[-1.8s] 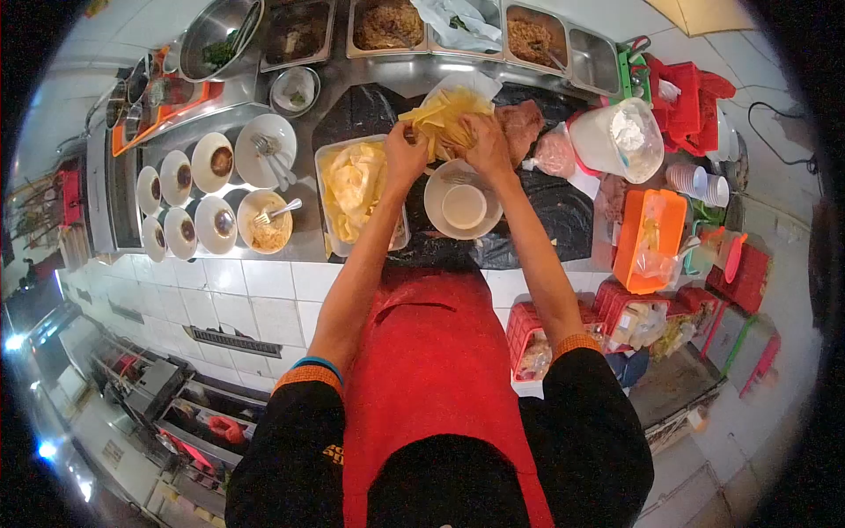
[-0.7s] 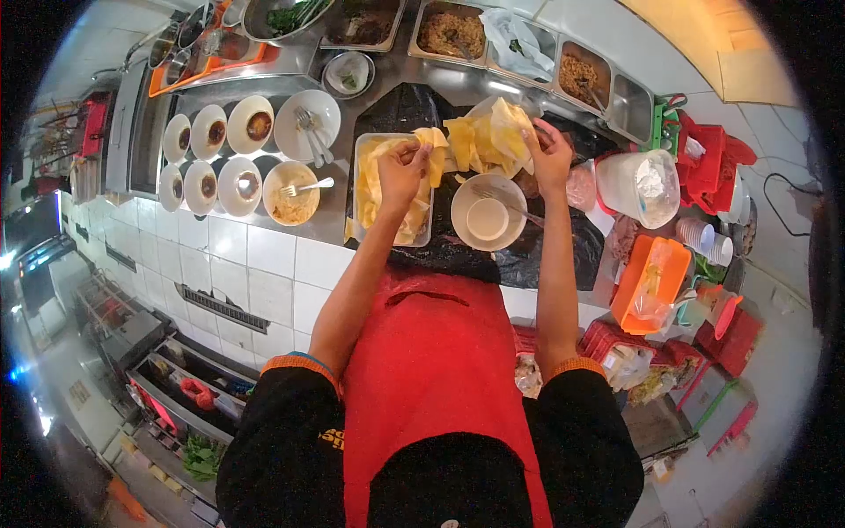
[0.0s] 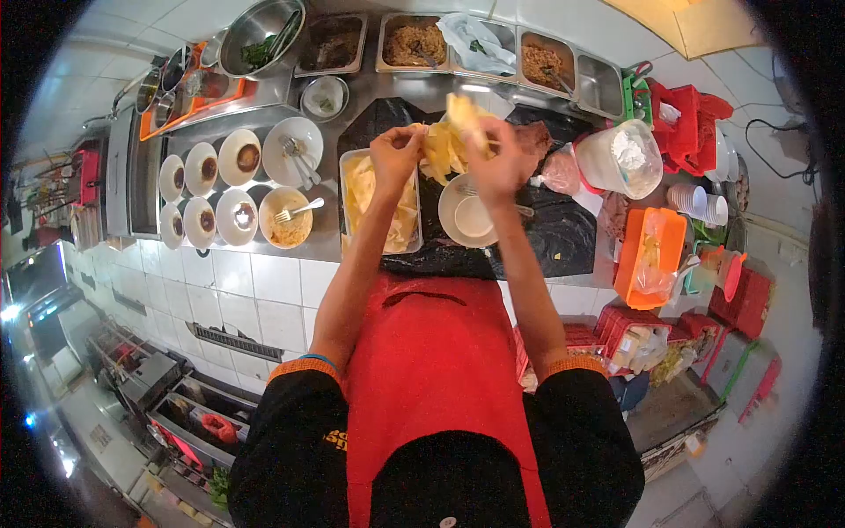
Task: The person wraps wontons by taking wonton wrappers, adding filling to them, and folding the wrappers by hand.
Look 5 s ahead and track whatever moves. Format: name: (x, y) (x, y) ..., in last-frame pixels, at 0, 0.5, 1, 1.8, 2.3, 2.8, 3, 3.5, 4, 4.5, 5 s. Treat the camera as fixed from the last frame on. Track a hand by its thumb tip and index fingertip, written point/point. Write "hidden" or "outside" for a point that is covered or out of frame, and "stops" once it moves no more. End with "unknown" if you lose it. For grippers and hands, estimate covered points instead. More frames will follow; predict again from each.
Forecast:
bunch of yellow wonton wrappers: (465, 121) (424, 141) (428, 192) (346, 251) (364, 266) (353, 267) (343, 283) (341, 270) (344, 280) (306, 280) (329, 257)
left hand: (421, 128)/(421, 136) (433, 150)/(423, 136) (430, 183)/(436, 170) (283, 241)/(354, 183) (358, 246)/(367, 216) (358, 253)/(357, 231) (356, 263)/(355, 243) (334, 253)/(341, 238) (344, 253)/(350, 236) (278, 263)/(295, 241) (309, 240)/(328, 214)
right hand: (469, 138)/(484, 122) (444, 184)/(445, 153) (443, 208)/(422, 156) (381, 236)/(383, 211) (374, 248)/(370, 233) (373, 265)/(362, 246) (354, 277)/(335, 259) (363, 264)/(363, 248) (341, 257)/(339, 235) (386, 203)/(380, 187) (358, 215)/(357, 201)

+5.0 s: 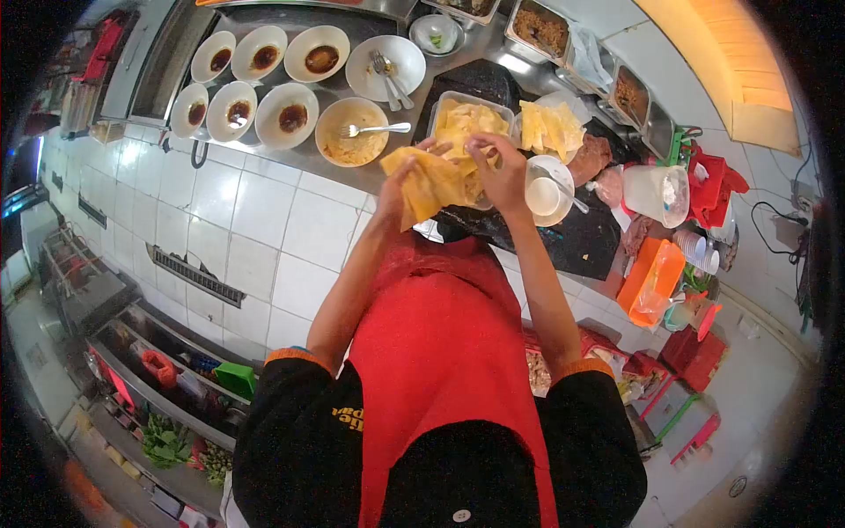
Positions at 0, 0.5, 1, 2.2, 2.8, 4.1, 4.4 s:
bunch of yellow wonton wrappers: (422, 182) (469, 189) (475, 200) (467, 200) (434, 203) (450, 193) (449, 194)
left hand: (412, 156)/(435, 138) (464, 154)/(488, 150) (486, 183)/(488, 175) (480, 181)/(478, 172) (444, 182)/(445, 181) (446, 161)/(475, 156) (438, 160)/(467, 153)
right hand: (471, 150)/(476, 137) (493, 190)/(501, 175) (500, 202)/(510, 190) (505, 203)/(511, 186) (493, 192)/(497, 179) (475, 190)/(484, 178) (472, 193)/(480, 180)

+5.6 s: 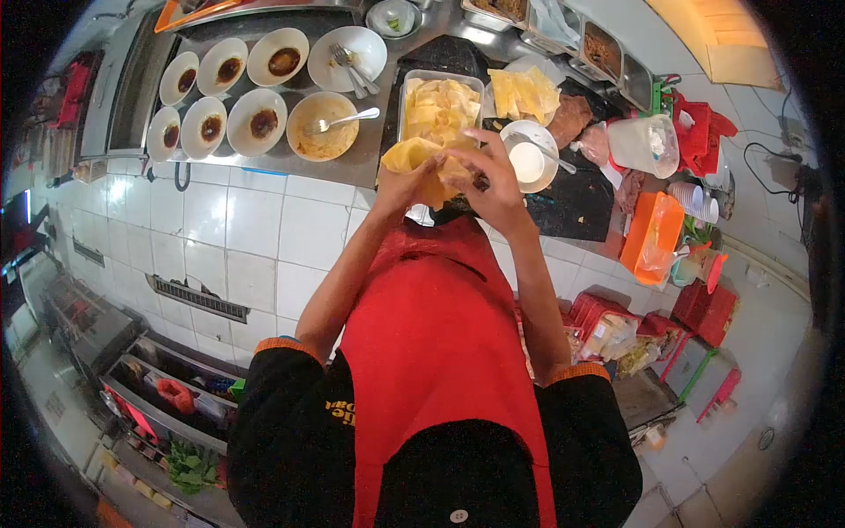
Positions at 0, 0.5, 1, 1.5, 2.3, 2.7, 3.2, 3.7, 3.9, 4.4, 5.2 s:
bunch of yellow wonton wrappers: (422, 169) (423, 170) (427, 183) (365, 186) (428, 188) (369, 182) (367, 180) (359, 181) (352, 190) (347, 212) (374, 184)
blue plastic spoon: hidden hidden hidden hidden hidden hidden (665, 163) (591, 141) (471, 151) (463, 108) (445, 151)
left hand: (438, 159)/(435, 152) (435, 157)/(431, 148) (437, 166)/(438, 157) (346, 152)/(362, 151) (420, 156)/(441, 151) (345, 148)/(366, 130) (346, 148)/(369, 130) (329, 152)/(356, 133) (321, 164)/(347, 142) (316, 185)/(336, 162) (346, 154)/(374, 139)
right hand: (453, 172)/(458, 150) (457, 175)/(461, 150) (453, 167)/(451, 150) (438, 143)/(436, 129) (459, 175)/(464, 164) (625, 168)/(634, 164) (676, 164)/(675, 165) (627, 174)/(618, 166) (508, 155)/(500, 151) (483, 107)/(484, 104) (463, 179)/(455, 162)

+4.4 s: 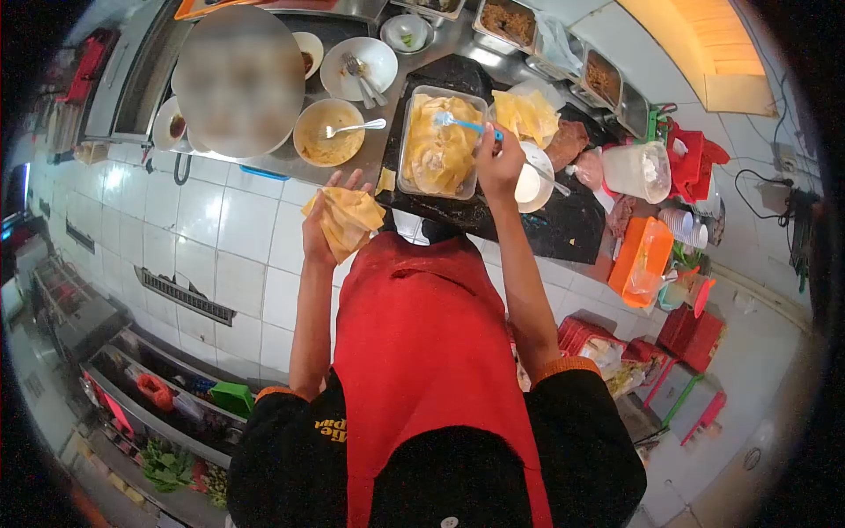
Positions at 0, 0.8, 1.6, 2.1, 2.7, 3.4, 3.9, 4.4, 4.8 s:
bunch of yellow wonton wrappers: (347, 218) (376, 192) (409, 159) (461, 162) (449, 182) (418, 182) (435, 188) stops
blue plastic spoon: (467, 125) (448, 165) hidden hidden hidden hidden hidden hidden hidden
left hand: (320, 188)/(340, 167) (352, 160)/(380, 148) (387, 126)/(411, 114) (450, 135)/(471, 128) (445, 157)/(463, 153) (437, 174)/(431, 165) (453, 189)/(445, 170) (439, 171)/(439, 166) (439, 182)/(440, 177)
right hand: (487, 126)/(487, 123) (463, 193)/(457, 176) (654, 173)/(661, 175) (492, 159)/(498, 146) (472, 180)/(478, 163) (517, 202)/(525, 185) (460, 195)/(461, 171) (467, 187)/(471, 174) (457, 178)/(460, 166)

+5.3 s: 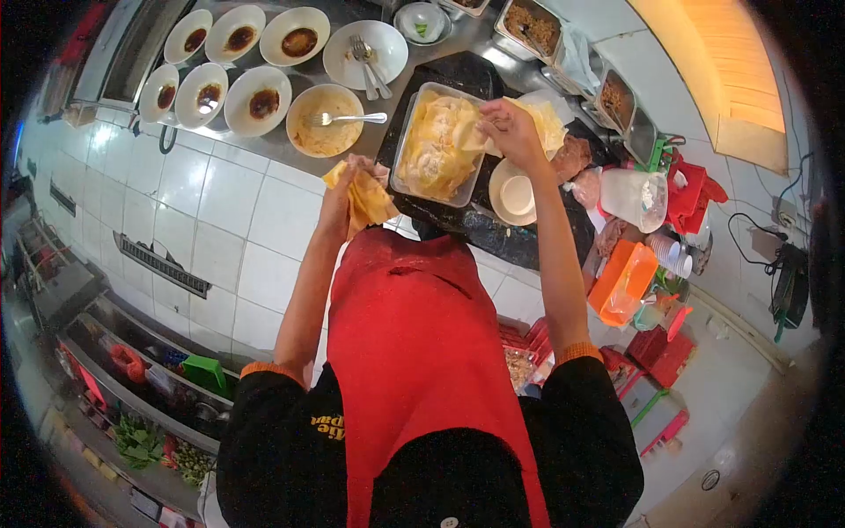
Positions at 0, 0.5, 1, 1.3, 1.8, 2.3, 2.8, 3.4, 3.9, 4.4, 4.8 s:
bunch of yellow wonton wrappers: (363, 195) (379, 198) (422, 175) (427, 180) (421, 181) (420, 184) (405, 193) (388, 182) (421, 184) (427, 184) (428, 181)
yellow wonton wrapper: (473, 129) (449, 124) hidden hidden hidden hidden hidden hidden hidden hidden hidden
yellow wonton wrapper: hidden hidden hidden hidden hidden hidden (455, 189) (459, 136) hidden hidden hidden
left hand: (350, 158)/(365, 162) (354, 161)/(381, 151) (410, 136)/(440, 128) (424, 148)/(443, 136) (445, 178)/(442, 169) (429, 164)/(430, 158) (414, 171)/(418, 164) (367, 149)/(396, 132) (420, 155)/(441, 147) (444, 182)/(444, 169) (437, 174)/(437, 164)
right hand: (478, 124)/(482, 113) (467, 121)/(473, 108) (448, 168)/(453, 155) (449, 175)/(455, 164) (444, 195)/(445, 165) (462, 181)/(467, 168) (466, 172)/(465, 157) (470, 126)/(476, 114) (448, 186)/(454, 174) (456, 192)/(459, 168) (462, 189)/(464, 166)

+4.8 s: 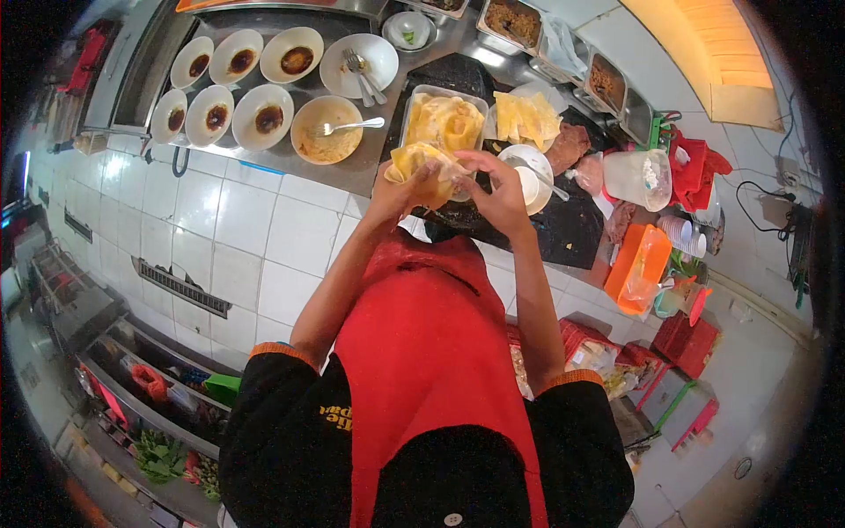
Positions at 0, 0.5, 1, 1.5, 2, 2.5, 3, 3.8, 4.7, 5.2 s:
bunch of yellow wonton wrappers: (424, 173) (431, 169) (427, 176) (383, 178) (418, 173) (435, 181) (454, 185) (467, 186) (465, 186) (455, 187)
left hand: (432, 165)/(432, 157) (436, 148)/(442, 146) (438, 153)/(444, 150) (359, 142)/(380, 134) (409, 134)/(430, 122) (423, 137)/(454, 134) (467, 179)/(465, 169) (475, 180)/(471, 170) (479, 186)/(477, 182) (464, 166)/(460, 161)
right hand: (457, 177)/(457, 155) (466, 160)/(472, 144) (479, 154)/(482, 140) (456, 142)/(458, 130) (445, 159)/(447, 147) (461, 183)/(468, 167) (483, 186)/(489, 167) (499, 187)/(502, 172) (485, 197)/(488, 171) (495, 186)/(500, 169)

